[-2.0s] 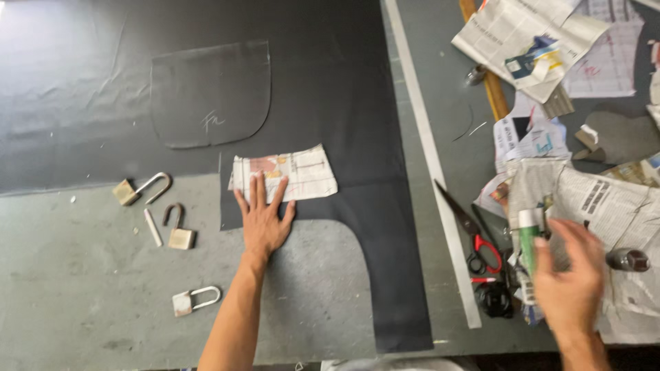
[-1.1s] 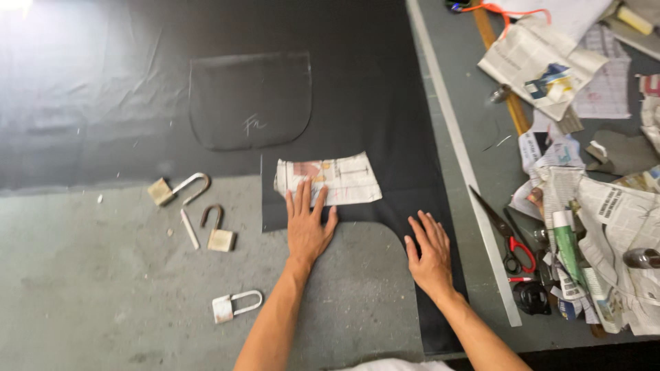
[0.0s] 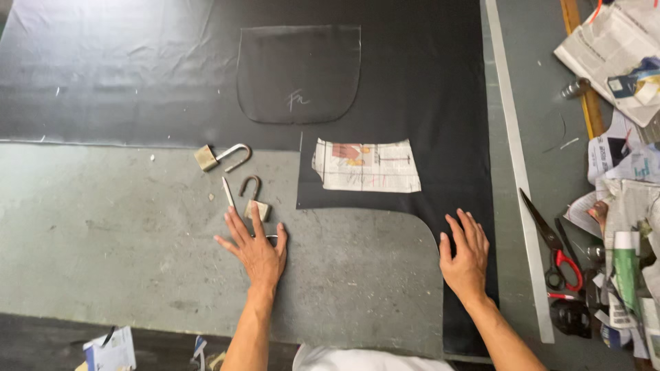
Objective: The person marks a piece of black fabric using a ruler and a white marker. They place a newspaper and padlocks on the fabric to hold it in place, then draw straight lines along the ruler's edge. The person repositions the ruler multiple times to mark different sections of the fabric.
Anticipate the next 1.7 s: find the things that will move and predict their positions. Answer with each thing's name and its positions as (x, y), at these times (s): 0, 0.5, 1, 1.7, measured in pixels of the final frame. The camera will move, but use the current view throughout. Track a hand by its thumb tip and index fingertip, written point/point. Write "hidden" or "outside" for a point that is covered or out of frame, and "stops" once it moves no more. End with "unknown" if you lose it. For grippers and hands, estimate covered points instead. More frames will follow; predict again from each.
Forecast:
brass padlock with long silver shackle: (214, 158) (214, 158) (210, 164) (189, 195)
brass padlock with rusty shackle: (256, 207) hidden hidden (204, 231)
silver padlock: (266, 237) (264, 222) (259, 213) (227, 252)
left hand: (280, 228)/(252, 205) (269, 206)/(248, 179) (264, 196)/(248, 171) (217, 226)/(196, 214)
right hand: (442, 236)/(448, 217) (450, 239)/(455, 220) (453, 236)/(456, 218) (464, 236)/(467, 217)

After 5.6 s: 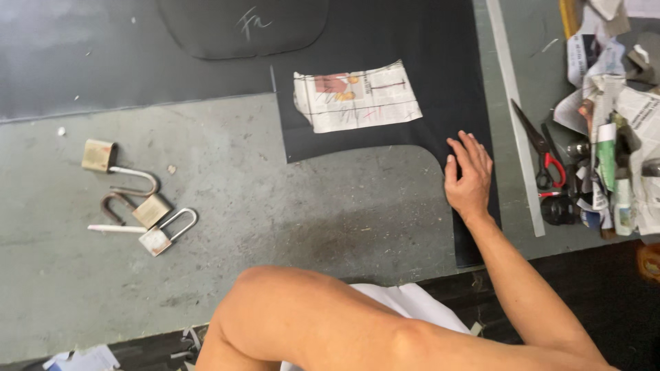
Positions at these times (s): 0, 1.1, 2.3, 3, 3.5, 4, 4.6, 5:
black fabric sheet: (268, 52) (268, 52) (268, 52) outside (228, 74) (235, 68) (278, 83) (278, 83)
brass padlock with long silver shackle: (107, 162) (107, 162) (107, 162) (107, 162) (107, 162) (107, 162) (104, 150) (124, 173)
right hand: (449, 160)/(450, 142) (444, 157)/(444, 140) (449, 140)/(466, 115) unknown

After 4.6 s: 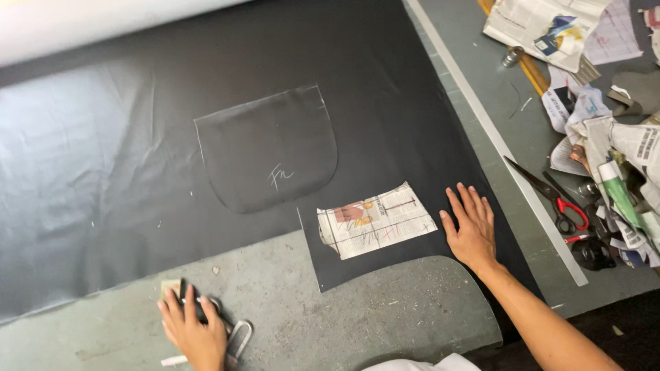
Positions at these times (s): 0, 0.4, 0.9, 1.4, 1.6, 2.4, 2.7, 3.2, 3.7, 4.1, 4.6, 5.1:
brass padlock with long silver shackle: (172, 290) (187, 306) (211, 320) stops
left hand: (205, 301)/(191, 289) (224, 304)/(206, 294) (401, 248)/(392, 225) (399, 254)/(389, 231) (379, 256)/(356, 238) (365, 263)/(350, 242) (350, 256)/(341, 243) (348, 256)/(338, 239) (342, 256)/(327, 240) (342, 258)/(325, 240) (342, 259)/(325, 241) (346, 249)/(330, 231)
right hand: (441, 213)/(448, 188) (436, 206)/(443, 182) (441, 216)/(443, 194) (411, 255)/(403, 228) (410, 258)/(402, 231) (422, 256)/(413, 232) (433, 226)/(424, 216) (433, 228)/(420, 213) (430, 226)/(417, 211) (428, 226)/(415, 210) (429, 225)/(415, 209) (431, 218)/(416, 200)

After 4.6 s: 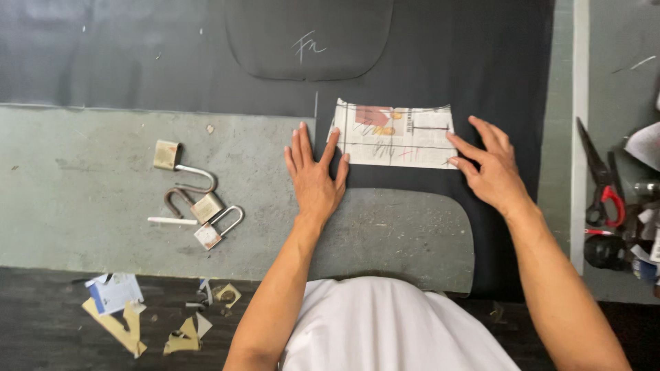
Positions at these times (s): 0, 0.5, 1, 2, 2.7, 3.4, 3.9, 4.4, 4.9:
newspaper pattern piece: (393, 135) (399, 128) (399, 129) (401, 127) (402, 133) (402, 133) (403, 134) stops
left hand: (345, 159)/(335, 133) (353, 151)/(343, 123) (353, 151)/(344, 123) (356, 146)/(345, 119) (340, 148)/(340, 127) (359, 156)/(340, 126) (361, 153)/(343, 123) (357, 154)/(337, 122) (362, 166)/(377, 143)
right hand: (452, 163)/(448, 140) (460, 156)/(455, 130) (460, 157)/(457, 131) (462, 154)/(459, 127) (462, 162)/(458, 136) (462, 165)/(458, 139) (467, 162)/(462, 135) (462, 162)/(457, 136) (473, 158)/(468, 131)

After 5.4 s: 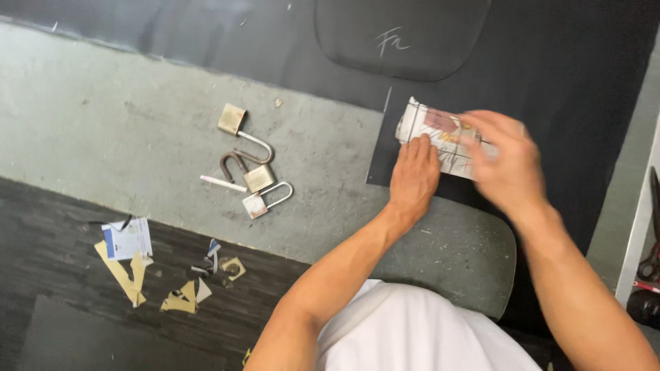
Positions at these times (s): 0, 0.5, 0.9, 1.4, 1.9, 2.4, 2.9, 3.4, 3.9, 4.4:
silver padlock: (262, 202) (279, 184) (327, 130) (500, 135) (499, 151) (519, 151) (576, 138) stops
metal socket: outside outside outside outside outside outside outside outside (613, 86) (479, 126)
left hand: (429, 165)/(426, 147) (446, 155)/(438, 138) (447, 151)/(453, 127) (457, 152)/(448, 122) (457, 153)/(447, 123) (457, 154)/(448, 122) (454, 148)/(452, 118) (454, 144)/(449, 110) (452, 149)/(446, 112) (441, 156)/(434, 122)
right hand: (458, 148)/(455, 124) (259, 212)/(254, 203) (329, 144)/(329, 117) (511, 128)/(497, 138) (497, 160)/(527, 140) (503, 167)/(524, 138) outside unknown

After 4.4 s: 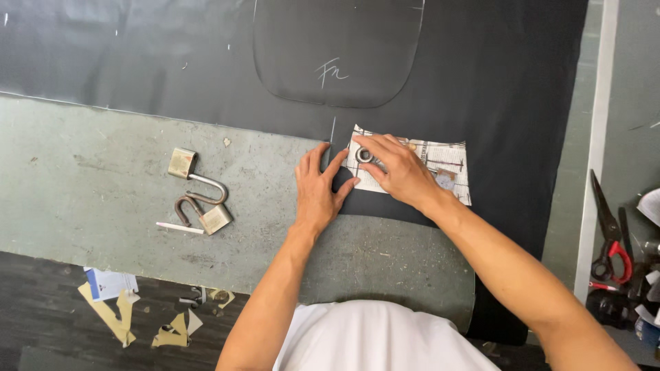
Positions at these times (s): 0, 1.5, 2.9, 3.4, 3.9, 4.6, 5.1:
white marker pencil: (179, 228) (179, 228) (179, 228) (186, 222) (192, 218) (430, 251) (495, 260)
metal socket: (365, 156) (401, 132) stops
black tape measure: (609, 309) (641, 280) hidden hidden hidden (410, 269) (471, 273)
left hand: (358, 181)/(347, 151) (396, 208)/(403, 186) unknown
right hand: (361, 167)/(355, 134) (617, 273)/outside (388, 241)/(387, 220) (416, 243)/(414, 224) (413, 246)/(411, 227) (430, 261)/(417, 237) (484, 263)/(476, 256)

